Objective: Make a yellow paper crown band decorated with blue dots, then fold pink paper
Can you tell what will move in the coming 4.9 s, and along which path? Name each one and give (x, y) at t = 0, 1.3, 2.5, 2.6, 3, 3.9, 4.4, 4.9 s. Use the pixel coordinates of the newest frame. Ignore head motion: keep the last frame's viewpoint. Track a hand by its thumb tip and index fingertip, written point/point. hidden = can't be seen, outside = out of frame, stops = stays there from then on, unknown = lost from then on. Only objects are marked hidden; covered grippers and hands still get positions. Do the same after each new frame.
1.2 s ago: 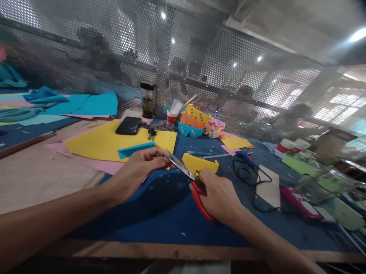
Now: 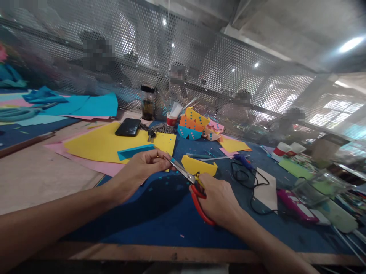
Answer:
red and yellow handled scissors: (193, 180) (193, 180) (193, 179) (194, 179) (195, 161) (196, 160) (195, 173) (192, 177)
small blue paper piece: (173, 160) (171, 159) (172, 158) (173, 160) (176, 175) (179, 177) (173, 164) (171, 158)
left hand: (173, 161)/(170, 162) (175, 162)/(172, 162) (174, 161)/(170, 162) (175, 162)/(169, 163) (179, 173)/(175, 174) (181, 178)/(179, 179) (177, 165)/(172, 169) (171, 159)/(170, 161)
right hand: (197, 188)/(200, 190) (196, 188)/(200, 190) (195, 187)/(199, 189) (193, 185)/(199, 190) (175, 174)/(182, 174) (178, 173)/(184, 173) (190, 180)/(195, 178) (189, 184)/(197, 184)

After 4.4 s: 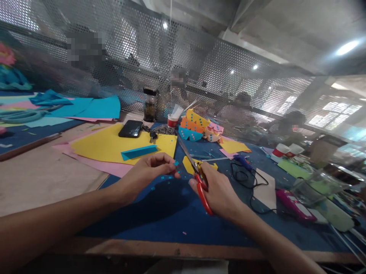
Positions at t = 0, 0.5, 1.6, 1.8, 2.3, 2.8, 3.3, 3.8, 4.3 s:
red and yellow handled scissors: (197, 173) (193, 177) stops
left hand: (180, 165)/(175, 169) (174, 159)/(173, 162) (174, 162)/(173, 163) (174, 163)/(174, 164) (174, 163)/(174, 164) (175, 160)/(172, 165) stops
right hand: (191, 180)/(196, 177) (191, 184)/(199, 184) (190, 187)/(197, 190) (191, 188)/(197, 190) (192, 187)/(198, 191) (193, 184)/(199, 190) (191, 183)/(198, 188) (191, 186)/(197, 185) (192, 186)/(197, 187)

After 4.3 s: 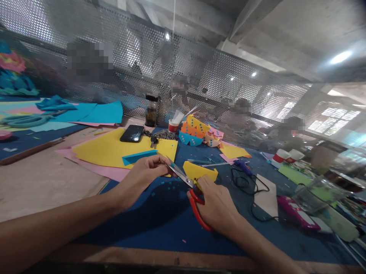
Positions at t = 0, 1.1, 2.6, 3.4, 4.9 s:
small blue paper piece: (172, 165) (172, 166) (182, 186) (184, 188) (172, 165)
left hand: (175, 167)/(172, 167) (174, 167)/(173, 171) (183, 186)/(180, 186) (185, 194)/(183, 191) (176, 168)/(173, 168)
right hand: (193, 192)/(197, 193) (197, 194)/(200, 195) (182, 190)/(186, 189) (185, 192)/(188, 191) (194, 194)/(196, 193)

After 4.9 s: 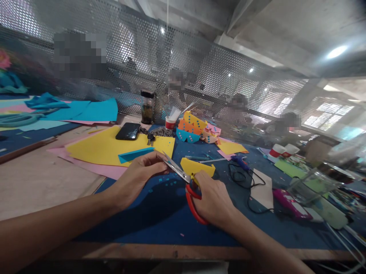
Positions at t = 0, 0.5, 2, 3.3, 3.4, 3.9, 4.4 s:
right hand: (191, 190)/(194, 188) (192, 191)/(195, 191) (192, 182)/(198, 188) (192, 189)/(195, 187) (192, 190)/(196, 187) (194, 187)/(196, 188) (194, 184)/(198, 189)

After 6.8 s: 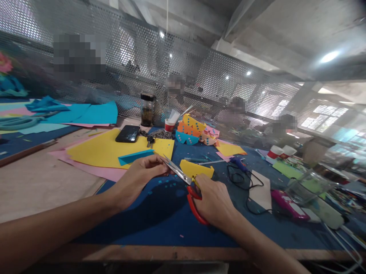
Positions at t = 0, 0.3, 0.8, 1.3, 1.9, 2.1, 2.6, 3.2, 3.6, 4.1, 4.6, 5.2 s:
red and yellow handled scissors: (190, 182) (191, 182) (191, 179) (190, 179) (190, 182) (190, 182) (194, 177) (190, 181) (190, 181) (190, 183) (190, 182) (198, 174)
right hand: (193, 191)/(195, 190) (195, 189)/(197, 190) (195, 188)/(196, 186) (193, 189)/(195, 185) (194, 190)/(196, 189) (194, 190)/(196, 189) (195, 184)/(197, 187) (193, 189)/(195, 185) (192, 189)/(195, 185) (194, 191)/(196, 190) (194, 189)/(197, 190) (198, 178)/(203, 183)

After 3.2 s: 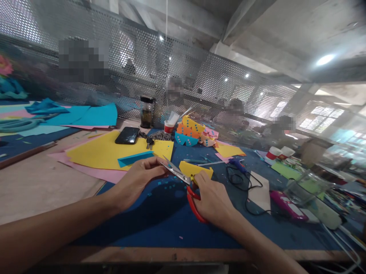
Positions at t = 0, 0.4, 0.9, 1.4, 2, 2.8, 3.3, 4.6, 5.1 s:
red and yellow handled scissors: (189, 182) (189, 182) (189, 184) (189, 183) (197, 175) (211, 158) (186, 166) (177, 169) (179, 167)
small blue paper piece: (168, 165) (168, 165) (168, 167) (168, 167) (170, 166) (172, 168) (177, 177) (175, 177) (174, 174)
left hand: (172, 168)/(170, 168) (172, 168)/(170, 168) (173, 170)/(171, 170) (173, 170)/(172, 170) (172, 166)/(169, 169) (174, 168)/(171, 170) (178, 178)/(175, 180) (173, 175)/(173, 179) (175, 173)/(173, 176)
right hand: (192, 190)/(194, 187) (191, 190)/(194, 187) (193, 192)/(195, 191) (193, 191)/(197, 192) (198, 179)/(202, 184) (208, 163)/(214, 167) (176, 178)/(182, 178) (172, 183)/(177, 179) (173, 178)/(180, 179)

